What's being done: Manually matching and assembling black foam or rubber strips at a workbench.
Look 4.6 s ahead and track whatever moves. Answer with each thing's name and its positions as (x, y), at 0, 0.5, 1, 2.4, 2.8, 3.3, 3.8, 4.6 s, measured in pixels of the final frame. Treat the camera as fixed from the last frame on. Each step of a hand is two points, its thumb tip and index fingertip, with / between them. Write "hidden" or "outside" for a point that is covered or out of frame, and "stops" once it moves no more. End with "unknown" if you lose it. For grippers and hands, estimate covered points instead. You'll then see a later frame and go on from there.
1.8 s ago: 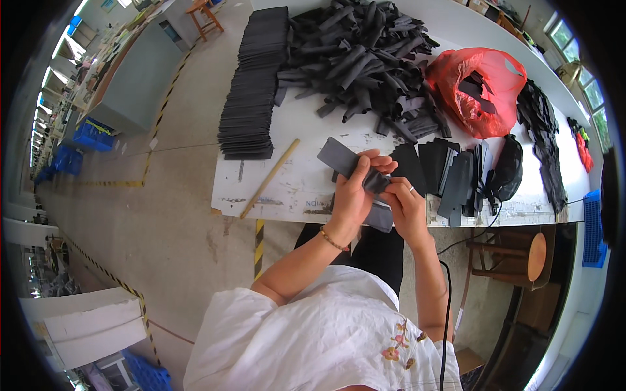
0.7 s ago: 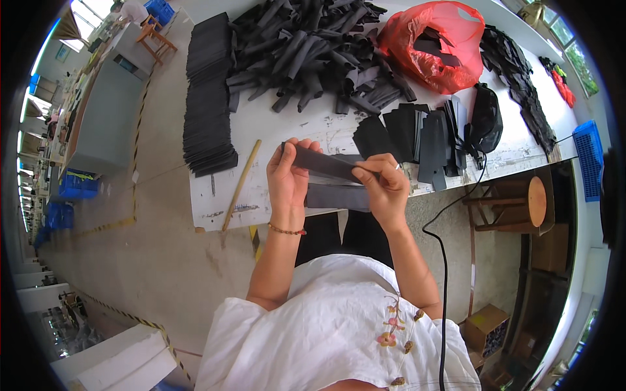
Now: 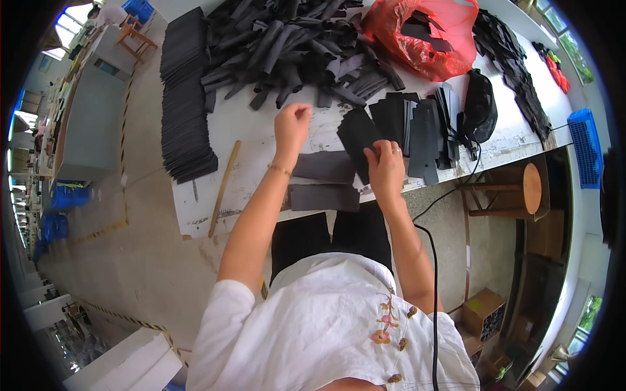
dark gray fabric sleeve: hidden (336, 98) (377, 107) (318, 118) (314, 127) (314, 134) (312, 135) (303, 141)
dark gray fabric sleeve: hidden hidden (410, 126) (387, 145) stops
flat black insert strip: (364, 143) (368, 148) (410, 159) (364, 147) (360, 149) (358, 148) (353, 156) (356, 166)
left hand: (316, 112)/(309, 107) (333, 104)/(324, 104) (370, 116)/(368, 117) (317, 124)/(332, 119) (315, 121)/(328, 119) (319, 132)/(331, 120) (313, 131)/(331, 123) (319, 145)/(325, 123)
right hand: (362, 152)/(373, 146) (369, 147)/(377, 144) (401, 164)/(415, 170) (375, 162)/(375, 142) (376, 165)/(374, 145) (371, 163)/(369, 143) (375, 167)/(368, 149) (355, 173)/(355, 146)

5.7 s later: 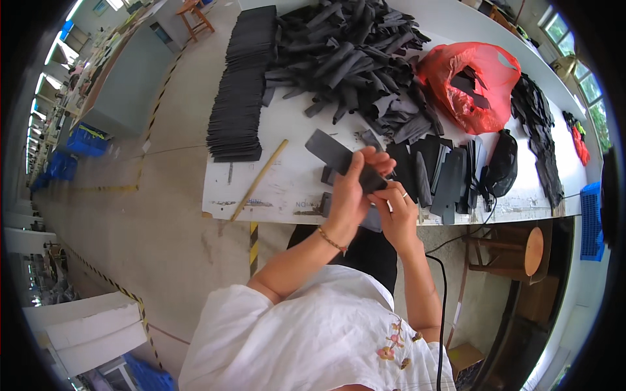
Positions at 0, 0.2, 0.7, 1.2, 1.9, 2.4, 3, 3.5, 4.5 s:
dark gray fabric sleeve: (344, 160) (341, 162) (338, 165) (348, 167) (354, 176) (358, 198) (353, 213) stops
dark gray fabric sleeve: (371, 141) (371, 141) (371, 141) (371, 141) (371, 141) (371, 141) (371, 141) (400, 167) (352, 147)
left hand: (356, 153)/(372, 151) (356, 156)/(372, 154) (346, 154)/(365, 151) (357, 158)/(375, 161) (345, 158)/(359, 155) (329, 171)/(333, 174) (340, 200)/(335, 185) (373, 159)/(367, 170) (342, 147)/(350, 144)
right hand: (374, 198)/(379, 195) (372, 196)/(377, 193) (379, 190)/(383, 180) (368, 193)/(377, 184) (388, 193)/(392, 191) (390, 204)/(391, 206) (392, 202)/(397, 200) (411, 179)/(412, 177) (393, 189)/(394, 184)

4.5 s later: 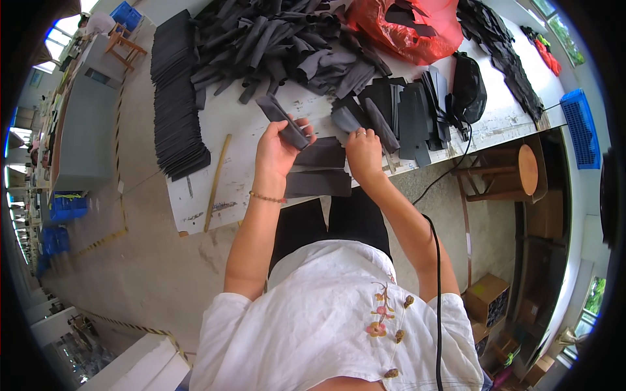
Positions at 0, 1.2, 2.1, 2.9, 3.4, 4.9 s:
dark gray fabric sleeve: (283, 120) (291, 128) (262, 141) (261, 146) (249, 151) (266, 158)
flat black insert strip: (347, 122) (326, 143) (322, 159) hidden hidden hidden
left hand: (282, 122)/(290, 116) (299, 120)/(309, 121) (303, 126)/(315, 120) (314, 132)/(323, 136) (292, 125)/(307, 117) (279, 129)/(298, 115)
right hand: (354, 146)/(353, 141) (343, 156)/(337, 138) (315, 166)/(320, 147) (327, 170)/(330, 158) (331, 158)/(332, 153) (335, 143)/(332, 147)

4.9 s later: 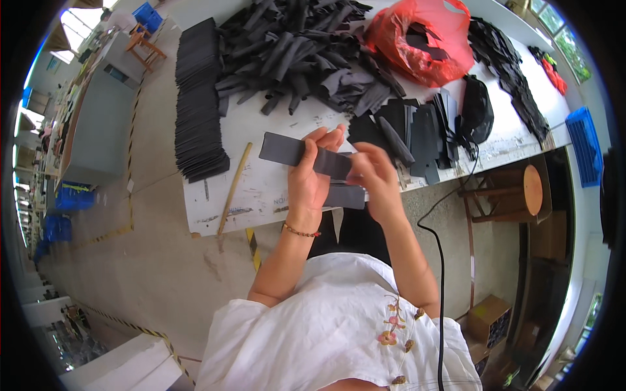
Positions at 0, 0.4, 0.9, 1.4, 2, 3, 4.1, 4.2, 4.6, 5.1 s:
dark gray fabric sleeve: (305, 155) (322, 158) (321, 162) (327, 166) (333, 168) stops
dark gray fabric sleeve: (395, 140) (395, 140) (395, 140) (395, 140) (369, 141) (308, 138) stops
flat black insert strip: hidden hidden hidden hidden hidden (365, 138) (365, 168) (362, 171) (357, 165) (353, 161)
left hand: (305, 139)/(322, 128) (286, 146)/(302, 148) (302, 154)/(305, 159) (299, 158)/(293, 157) (365, 138)/(373, 140) (313, 142)/(312, 134) (312, 134)/(317, 134) (311, 133)/(317, 133) unknown
right hand: (354, 156)/(351, 160) (353, 174)/(356, 166) (362, 162)/(358, 165) (372, 161)/(380, 159) (383, 161)/(381, 163) (364, 161)/(375, 151) (367, 177)/(367, 150) (363, 182)/(368, 151) (356, 183)/(364, 153) (358, 170)/(362, 156)

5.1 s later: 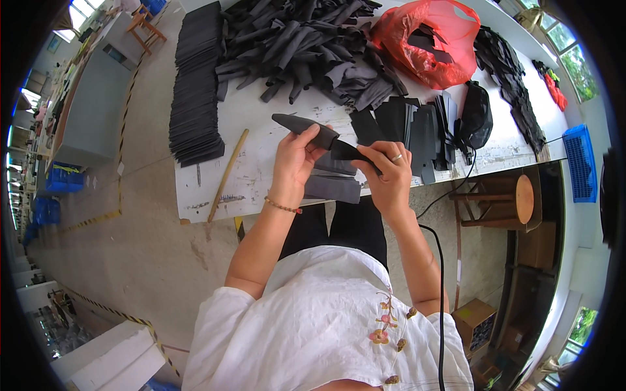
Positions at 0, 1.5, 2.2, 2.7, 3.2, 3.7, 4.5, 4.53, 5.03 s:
dark gray fabric sleeve: (306, 130) (300, 133) (306, 136) (305, 137) (292, 131) (322, 151) (326, 187) (325, 188) (335, 189)
flat black insert strip: (353, 153) (343, 164) hidden hidden hidden hidden hidden hidden hidden
left hand: (313, 125)/(317, 123) (331, 134)/(339, 134) (315, 122)/(328, 114) (316, 123)/(328, 116) (295, 115)/(310, 103) (288, 131)/(292, 128) (302, 168)/(295, 164) (299, 165)/(293, 162) (383, 90)/(378, 84)
right hand: (358, 163)/(363, 149) (341, 173)/(346, 160) (351, 161)/(356, 157) (349, 158)/(353, 154) (360, 144)/(358, 144) (358, 154)/(361, 152) (357, 189)/(371, 181) (360, 186)/(373, 179) (376, 160)/(381, 149)

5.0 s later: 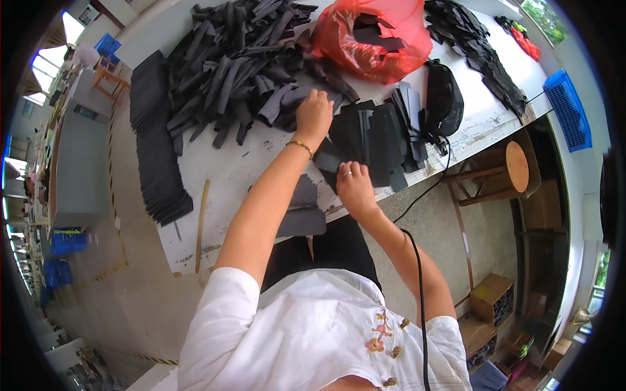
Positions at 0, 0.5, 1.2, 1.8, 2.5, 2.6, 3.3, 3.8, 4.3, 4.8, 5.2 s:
dark gray fabric sleeve: (334, 101) (326, 121) (264, 171) (265, 180) (248, 193) (245, 195) (252, 189) (249, 190) (247, 191) (242, 195) (262, 206)
flat black insert strip: (381, 150) (384, 158) (309, 190) (313, 182) (314, 204) (305, 206) hidden hidden hidden hidden hidden
left hand: (332, 103)/(326, 97) (320, 128)/(321, 127) (266, 173)/(270, 170) (277, 182)/(277, 171) (272, 190)/(291, 180) (273, 189)/(292, 180) (252, 176)/(271, 163) (252, 181)/(270, 167) (248, 180)/(266, 164) (231, 184)/(251, 163) (230, 197)/(234, 189)
right hand: (342, 178)/(344, 165) (391, 161)/(395, 155) (322, 210)/(315, 192) (329, 198)/(315, 187) (309, 220)/(303, 210) (302, 217)/(297, 209) (303, 208)/(305, 203) (295, 205)/(297, 202) (289, 207)/(292, 203) (293, 190)/(293, 190) (303, 207)/(304, 203)

